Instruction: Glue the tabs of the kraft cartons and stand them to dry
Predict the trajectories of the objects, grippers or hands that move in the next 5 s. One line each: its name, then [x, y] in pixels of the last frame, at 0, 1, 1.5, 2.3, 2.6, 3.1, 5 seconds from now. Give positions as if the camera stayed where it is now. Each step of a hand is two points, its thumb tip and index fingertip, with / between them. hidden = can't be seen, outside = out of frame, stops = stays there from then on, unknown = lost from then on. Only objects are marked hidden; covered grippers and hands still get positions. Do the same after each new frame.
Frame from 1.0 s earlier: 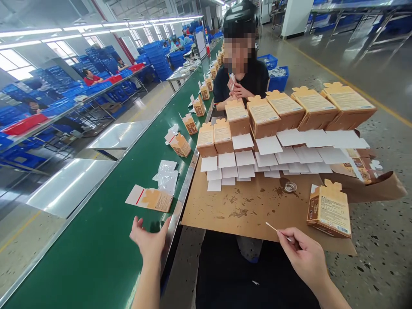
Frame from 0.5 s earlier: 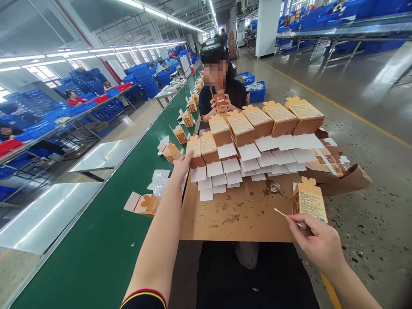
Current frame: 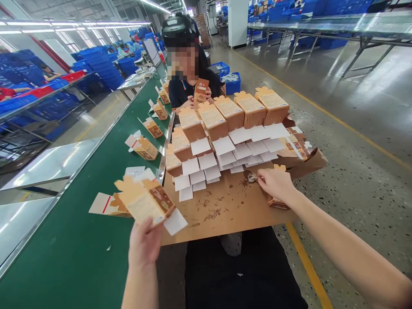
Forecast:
cotton glue swab: [256, 177] [222, 225] [240, 222] [241, 216] [256, 213] [255, 212] [243, 226]
kraft carton with flower tab: [147, 200] [189, 210] [198, 217] [92, 251] [140, 160] stops
kraft carton with flower tab: [174, 160] [174, 160] [174, 160] [174, 160] [174, 160] [166, 163] [141, 232]
left hand: [151, 210]/[152, 197] [203, 217]/[187, 208] [211, 225]/[192, 223] [135, 240]/[101, 255] [131, 220]/[123, 221] [166, 169]/[167, 171] [152, 232]/[126, 240]
right hand: [259, 177]/[259, 181] [222, 224]/[222, 233] [241, 222]/[240, 230] [243, 219]/[246, 225] [258, 215]/[259, 221] [258, 215]/[256, 221] [243, 227]/[246, 238]

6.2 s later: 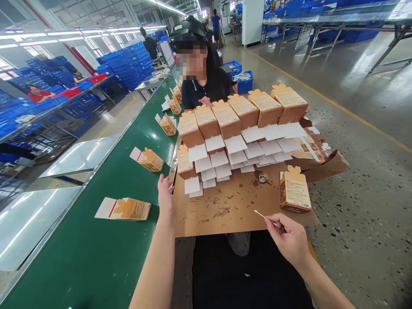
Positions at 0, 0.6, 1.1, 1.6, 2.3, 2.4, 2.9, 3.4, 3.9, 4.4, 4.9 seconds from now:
cotton glue swab: [264, 216] [258, 220] [233, 229] [254, 227] [257, 226] [253, 225] [258, 220] [271, 194] [266, 176] [230, 224] [239, 218]
kraft carton with flower tab: [185, 162] [182, 195] [205, 202] [217, 213] [131, 224] [131, 221] [135, 202] stops
kraft carton with flower tab: hidden hidden [186, 158] [186, 158] [186, 158] [186, 158] [186, 158] [184, 157] [178, 199] [201, 204] [207, 209]
left hand: [166, 173]/[166, 170] [184, 200]/[185, 191] [212, 212]/[202, 204] [223, 225]/[204, 214] [150, 221]/[121, 227] [150, 222]/[124, 225] [150, 217]/[120, 223] [184, 158]/[183, 161] [176, 209]/[178, 198] [209, 214]/[197, 205] [217, 220]/[198, 211]
right hand: [264, 216]/[265, 225] [258, 221]/[258, 230] [235, 230]/[237, 240] [256, 228]/[258, 241] [258, 228]/[260, 237] [254, 226]/[257, 236] [260, 221]/[260, 230] [272, 195]/[272, 201] [270, 177]/[271, 182] [230, 224]/[229, 232] [242, 220]/[239, 227]

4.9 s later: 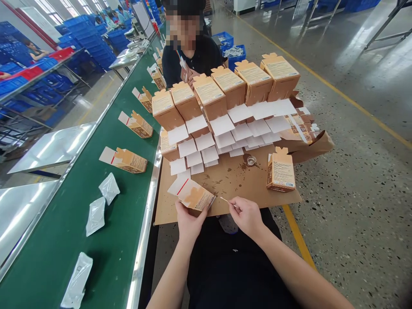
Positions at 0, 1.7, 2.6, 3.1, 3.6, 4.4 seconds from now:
cotton glue swab: [229, 202] [243, 196] [220, 216] [238, 208] [231, 210] [235, 202]
kraft carton with flower tab: [193, 195] [126, 126] stops
kraft carton with flower tab: [168, 145] [170, 144] [188, 197] [170, 209] [162, 209] [119, 212]
left hand: [207, 204]/[189, 197] [166, 152]/[172, 156] [197, 206]/[186, 203] [190, 214]/[167, 211] [178, 211]/[157, 211] [141, 214]/[115, 216]
right hand: [231, 203]/[229, 210] [244, 196]/[242, 203] [222, 214]/[222, 224] [239, 208]/[241, 218] [232, 208]/[235, 219] [235, 203]/[237, 209]

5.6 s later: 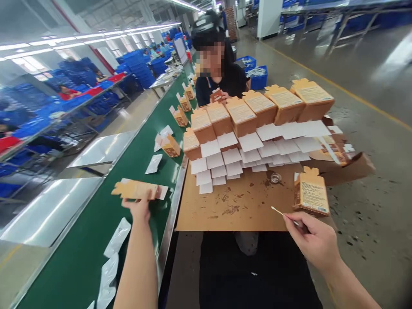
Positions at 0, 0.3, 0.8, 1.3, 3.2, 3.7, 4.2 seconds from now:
cotton glue swab: [281, 214] [284, 177] [261, 198] [231, 221] [271, 221] [278, 218] [278, 221]
kraft carton with flower tab: hidden [169, 207] [206, 205] hidden [175, 138] stops
kraft carton with flower tab: [192, 143] [192, 143] [192, 143] [192, 143] hidden [191, 167] [194, 235]
kraft carton with flower tab: hidden hidden hidden hidden [180, 131] [174, 146] [176, 206]
right hand: [288, 215]/[286, 220] [289, 179]/[289, 185] [262, 199]/[262, 206] [234, 222]/[235, 232] [275, 222]/[273, 231] [281, 222]/[279, 227] [280, 224]/[279, 231]

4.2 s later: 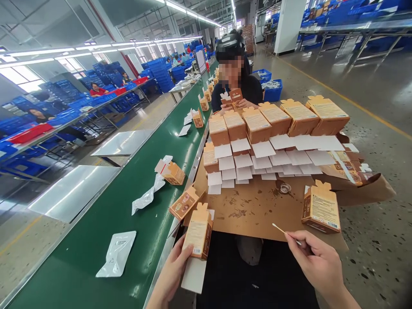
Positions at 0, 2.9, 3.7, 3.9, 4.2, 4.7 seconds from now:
cotton glue swab: [283, 232] [272, 240] [275, 221] [276, 226] [281, 223] [288, 191]
kraft carton with flower tab: [198, 233] [138, 219] [170, 190] stops
kraft carton with flower tab: [185, 203] [185, 203] [187, 203] [198, 209] [203, 217] [198, 221]
left hand: [189, 241]/[191, 233] [158, 216]/[128, 212] [184, 199]/[182, 198] [197, 216]/[185, 206] [199, 219]/[192, 211] [191, 224]/[185, 212]
right hand: [285, 234]/[284, 242] [274, 241]/[273, 249] [276, 222]/[276, 230] [278, 227]/[276, 235] [281, 224]/[279, 234] [292, 192]/[294, 198]

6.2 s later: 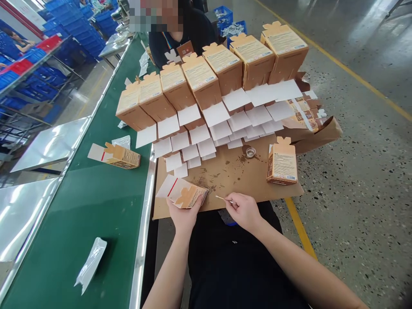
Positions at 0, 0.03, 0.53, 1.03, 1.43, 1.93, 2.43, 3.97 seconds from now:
cotton glue swab: [224, 199] [224, 199] [228, 205] [240, 204] [241, 201] [250, 198] [257, 189] [227, 197]
kraft carton with flower tab: [187, 195] [188, 195] [192, 193] [106, 216] [82, 208] stops
kraft carton with flower tab: [134, 107] [134, 107] [134, 107] [134, 107] [134, 107] [134, 107] [85, 123] hidden
left hand: [201, 194]/[179, 188] [201, 194]/[178, 189] [203, 189]/[177, 187] [156, 195]/[126, 204] [146, 204]/[111, 213] [102, 133]/[103, 135] [90, 131]/[101, 122] unknown
right hand: [226, 199]/[225, 206] [227, 200]/[226, 207] [231, 205]/[231, 213] [242, 204]/[241, 211] [243, 202]/[244, 209] [251, 200]/[252, 207] [259, 191]/[257, 198] [230, 197]/[228, 204]

